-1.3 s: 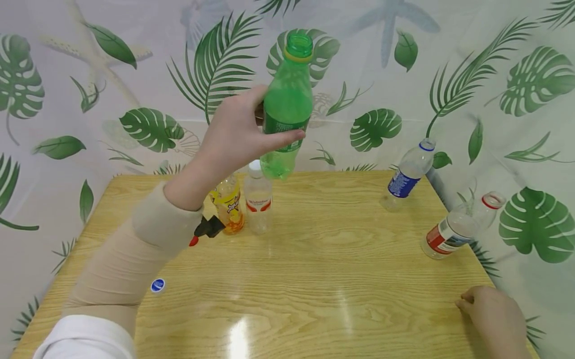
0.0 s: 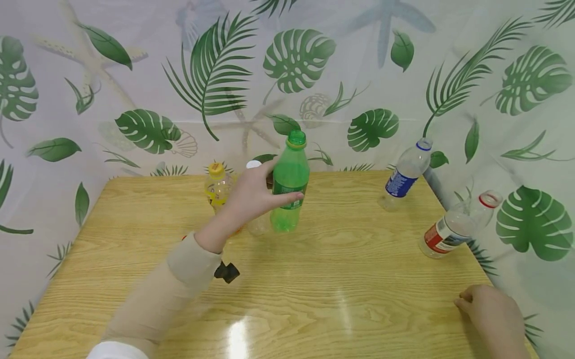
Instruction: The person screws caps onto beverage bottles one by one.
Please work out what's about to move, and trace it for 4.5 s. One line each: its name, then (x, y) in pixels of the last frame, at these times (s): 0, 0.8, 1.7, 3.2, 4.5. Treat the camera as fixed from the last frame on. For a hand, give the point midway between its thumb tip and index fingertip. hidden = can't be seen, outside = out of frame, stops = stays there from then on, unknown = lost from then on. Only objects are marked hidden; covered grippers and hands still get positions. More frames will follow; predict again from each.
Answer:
green plastic soda bottle: (290, 184) (293, 217) (292, 224) stops
left hand: (305, 182) (307, 213) (306, 216) (306, 222) (306, 222)

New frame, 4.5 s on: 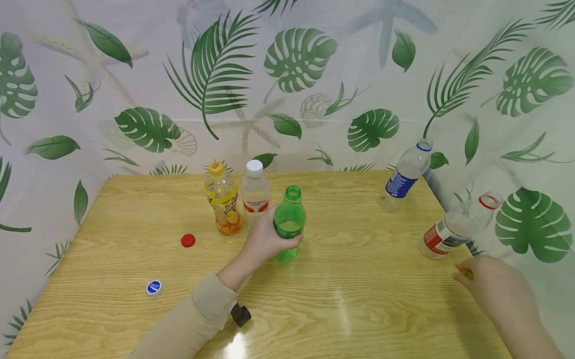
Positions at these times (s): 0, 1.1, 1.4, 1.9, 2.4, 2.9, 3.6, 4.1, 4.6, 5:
yellow bottle cap: (465, 272) (411, 225) (399, 214) (369, 197) (347, 187) hidden hidden (286, 185) (289, 191) (292, 190)
right hand: (450, 265) (403, 225) (391, 215) (365, 198) (346, 188) (329, 178) (303, 179) (293, 187) (295, 193) (296, 196)

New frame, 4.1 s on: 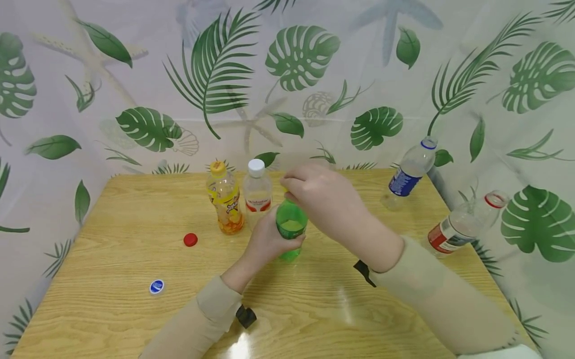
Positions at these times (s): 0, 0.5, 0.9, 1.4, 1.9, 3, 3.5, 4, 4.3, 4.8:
yellow bottle cap: (288, 185) (291, 191) (294, 191) (296, 194) (297, 195) (296, 194) stops
right hand: (295, 187) (297, 193) (299, 196) (302, 200) (308, 197) stops

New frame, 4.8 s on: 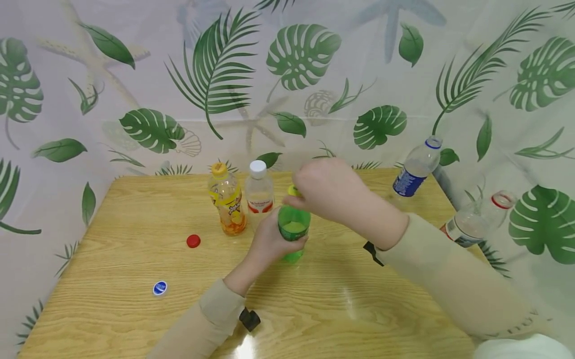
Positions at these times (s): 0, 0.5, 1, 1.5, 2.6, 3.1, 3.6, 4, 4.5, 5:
green plastic soda bottle: (293, 225) (293, 225) (293, 224) (294, 225) (293, 225) (294, 225) (294, 225) (294, 224) (295, 221) (296, 210)
yellow bottle cap: (294, 191) (296, 193) (293, 191) (295, 193) (297, 193) (297, 193) (298, 192) (297, 192) (298, 189) (297, 179)
left hand: (309, 222) (309, 221) (309, 222) (309, 221) (310, 222) (310, 222) (308, 222) (306, 223) (300, 224) (300, 215)
right hand: (306, 199) (303, 200) (306, 199) (306, 201) (306, 210) (306, 216) (304, 223) (304, 223) (305, 222) (305, 213)

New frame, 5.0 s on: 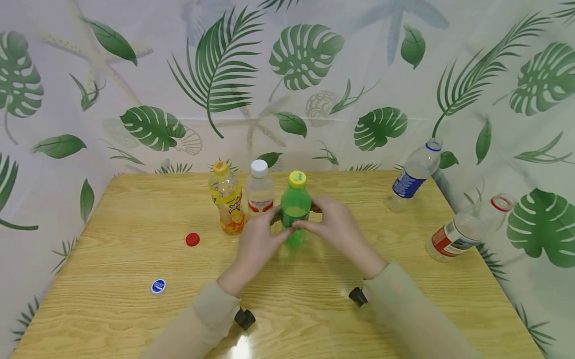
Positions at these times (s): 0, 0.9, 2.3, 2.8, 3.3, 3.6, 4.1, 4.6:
green plastic soda bottle: (296, 210) (297, 196) stops
yellow bottle cap: (297, 178) (303, 161) stops
left hand: (300, 215) (301, 209) (300, 209) (301, 209) (299, 208) (298, 208) (297, 212) (280, 215)
right hand: (305, 213) (307, 199) (304, 199) (304, 199) (303, 198) (304, 193) (312, 180) (332, 164)

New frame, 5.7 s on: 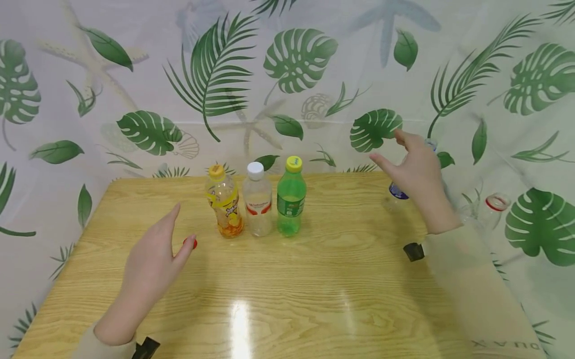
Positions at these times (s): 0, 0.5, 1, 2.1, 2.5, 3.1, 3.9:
left hand: (204, 217) (186, 232) (178, 252) (181, 275) (180, 278) (176, 284) (178, 285)
right hand: (384, 146) (416, 136) (424, 143) (411, 167) (411, 168) (409, 169) (406, 167)

